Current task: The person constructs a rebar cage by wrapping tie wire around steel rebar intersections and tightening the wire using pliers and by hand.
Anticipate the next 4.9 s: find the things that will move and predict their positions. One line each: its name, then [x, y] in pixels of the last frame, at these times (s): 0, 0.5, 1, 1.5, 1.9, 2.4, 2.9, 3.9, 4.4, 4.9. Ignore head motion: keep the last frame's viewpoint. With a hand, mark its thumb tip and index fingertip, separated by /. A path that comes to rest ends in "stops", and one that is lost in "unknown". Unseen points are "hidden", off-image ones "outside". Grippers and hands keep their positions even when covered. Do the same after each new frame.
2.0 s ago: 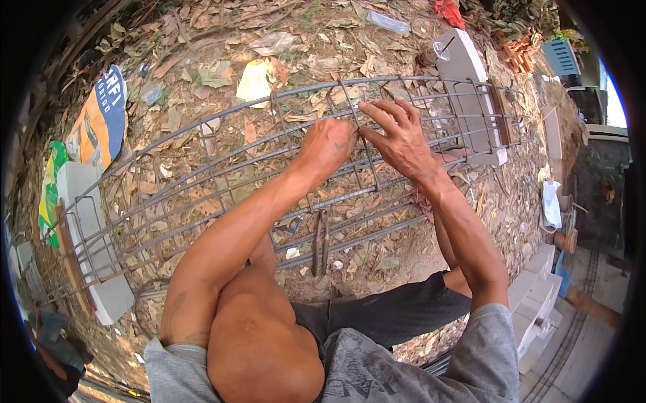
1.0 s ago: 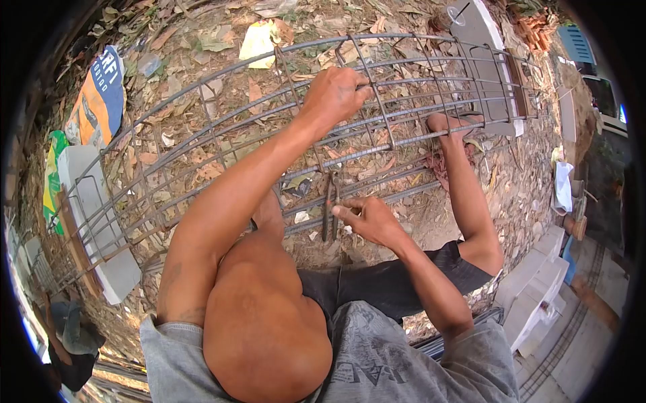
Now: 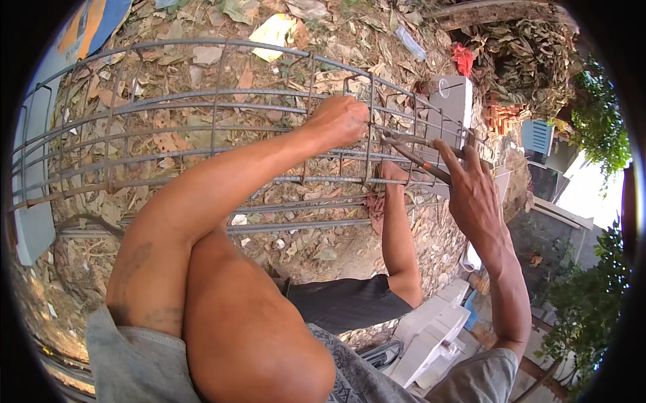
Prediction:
rusty steel pliers: [419, 153] [404, 129] [412, 138] [406, 129] [405, 133] [408, 134] [409, 148] [407, 130] [430, 128] [384, 234]
left hand: [362, 128]/[352, 126] [361, 125]/[350, 124] [361, 126]/[353, 125] [359, 124]/[351, 126] [351, 125]/[348, 126] [352, 124]/[350, 126] [353, 123]/[350, 126] [354, 124]/[350, 127] [361, 123]/[351, 124] [361, 85]/[353, 55]
right hand: [464, 177]/[442, 141] [452, 141]/[425, 115] [423, 144]/[449, 163] [439, 142]/[442, 113] [430, 157]/[435, 148] [440, 154]/[441, 123] [424, 176]/[432, 161] [445, 145]/[444, 117] [435, 156]/[428, 134] [390, 257]/[375, 237]

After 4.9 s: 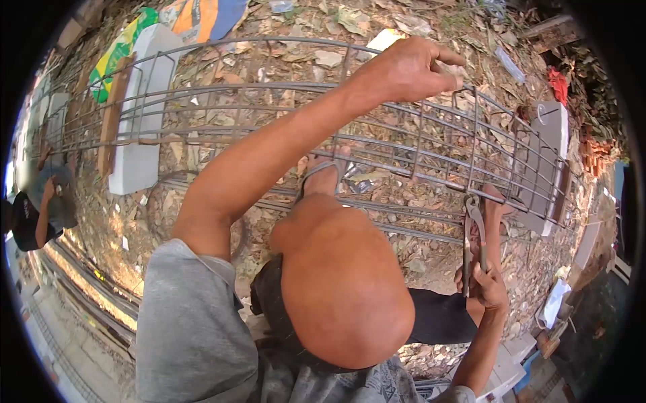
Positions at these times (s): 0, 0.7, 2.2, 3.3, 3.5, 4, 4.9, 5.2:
rusty steel pliers: [474, 240] hidden hidden hidden hidden hidden [400, 224] [400, 224]
coil of dark tie wire: [192, 214] [192, 218] [190, 241] [163, 287] [161, 288] [165, 262] [135, 249] [149, 251]
left hand: [460, 88]/[453, 64] [230, 206]/[226, 208] [226, 213]/[228, 203] [142, 256]/[166, 236] [134, 242]/[146, 226] [119, 282]/[119, 284] [82, 282]/[83, 280] [92, 258]/[95, 256]
right hand: [475, 266]/[466, 246] [426, 241]/[443, 218] [510, 237]/[535, 172] [167, 281]/[178, 275] [166, 292]/[173, 282] [157, 304]/[145, 294] unknown

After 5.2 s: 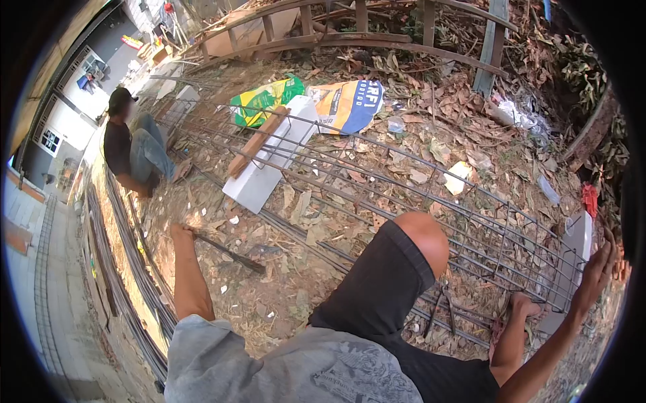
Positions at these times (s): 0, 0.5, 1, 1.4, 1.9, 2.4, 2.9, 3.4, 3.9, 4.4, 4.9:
coil of dark tie wire: [227, 252] [174, 225] [179, 230] [219, 250] stops
long strand of tie wire: hidden hidden hidden hidden hidden hidden [513, 214] [494, 208] [478, 214] [523, 221] [523, 234]
left hand: [175, 219]/[180, 219] [113, 204]/[111, 198] [166, 251]/[169, 256] [315, 124]/[338, 137] [410, 56]/[426, 67] [412, 80]/[421, 93] [484, 156]/[484, 163] [493, 160]/[490, 162] [511, 165]/[509, 172] [522, 215]/[516, 217] [517, 237]/[517, 236]
right hand: [603, 250]/[604, 235] [603, 280]/[613, 273] [597, 287]/[603, 286] [586, 243]/[589, 226] [542, 245]/[538, 228] [546, 262]/[550, 254] [548, 259]/[568, 251] [489, 259]/[496, 239] [452, 271]/[448, 255] [535, 224]/[528, 219] [539, 233]/[539, 224]

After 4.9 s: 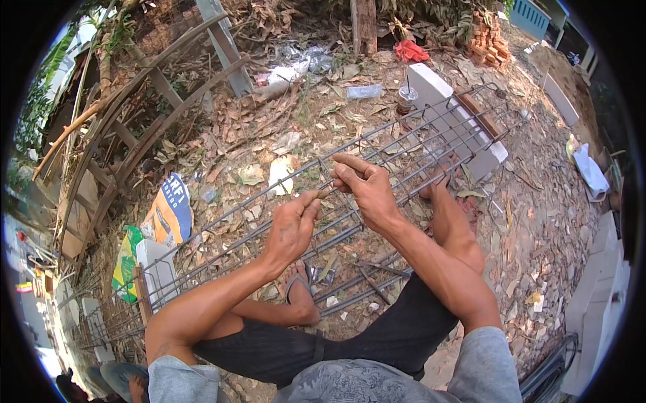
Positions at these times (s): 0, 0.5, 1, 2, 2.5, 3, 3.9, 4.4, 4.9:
long strand of tie wire: [326, 188] [330, 194] [323, 166] [246, 160] [229, 185] [231, 184] [274, 151] [276, 170] [340, 137]
left hand: [318, 202]/[324, 196] [324, 209]/[334, 204] [314, 175]/[331, 178] [134, 99]/[134, 96] [97, 111]/[100, 119] [100, 101]/[101, 107] [161, 86]/[159, 95] [174, 77]/[180, 90] [284, 89]/[289, 81]
right hand: [340, 168]/[338, 156] [338, 167]/[331, 157] [342, 145]/[332, 138] [328, 184]/[332, 193] [341, 219]/[335, 207] [344, 219]/[343, 218] [347, 201]/[343, 184] [330, 222]/[324, 216] [370, 177]/[367, 162]

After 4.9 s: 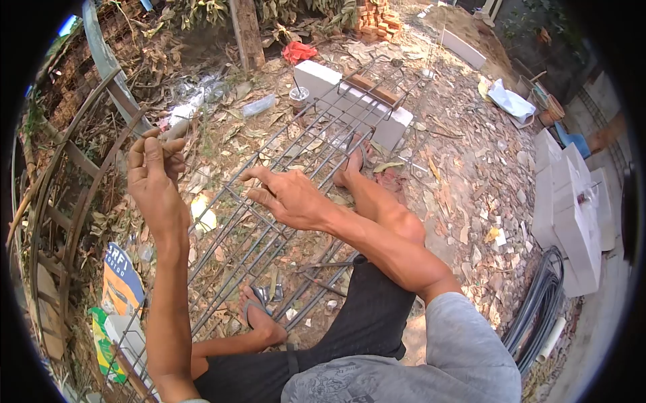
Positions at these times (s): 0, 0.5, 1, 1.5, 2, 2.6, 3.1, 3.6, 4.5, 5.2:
long strand of tie wire: [212, 164] [231, 152] [161, 163] [185, 192] [203, 229] [216, 239] [215, 237] [217, 241] [215, 235] [221, 248]
left hand: [152, 141]/[157, 131] [183, 130]/[200, 129] [137, 177]/[153, 172] [180, 206]/[182, 203] [202, 236]/[206, 233] [220, 244]/[223, 245] [220, 243]/[223, 243] [221, 241]/[224, 243] [220, 232]/[227, 247] [220, 234]/[225, 244]
right hand: [253, 189]/[248, 176] [260, 172]/[252, 155] [199, 171]/[179, 163] [205, 184]/[193, 182] [205, 216]/[204, 219] [212, 229]/[216, 226] [212, 230]/[216, 229] [224, 245]/[216, 237] [206, 232]/[212, 229] [223, 262]/[225, 257]

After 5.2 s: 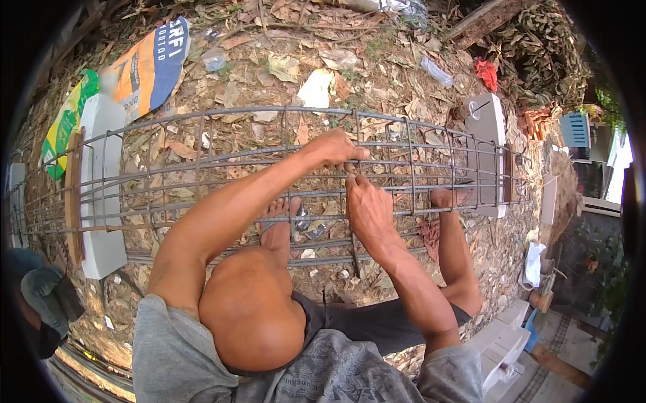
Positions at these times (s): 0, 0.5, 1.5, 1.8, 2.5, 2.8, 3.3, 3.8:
long strand of tie wire: [355, 167] [353, 171] [355, 169] hidden hidden hidden [348, 138] [331, 137]
left hand: [370, 156]/[353, 162] [362, 164]/[353, 164] [365, 162]/[358, 168] [363, 165]/[353, 162] [361, 165]/[346, 163] [366, 161]/[361, 169] [356, 166]/[347, 161] [350, 166]/[355, 155]
right hand: [353, 188]/[355, 182] [343, 190]/[345, 193] [346, 253]/[353, 216] [350, 246]/[353, 218] [324, 216]/[318, 202] [312, 229]/[311, 200] [350, 132]/[351, 126] [328, 130]/[331, 127]

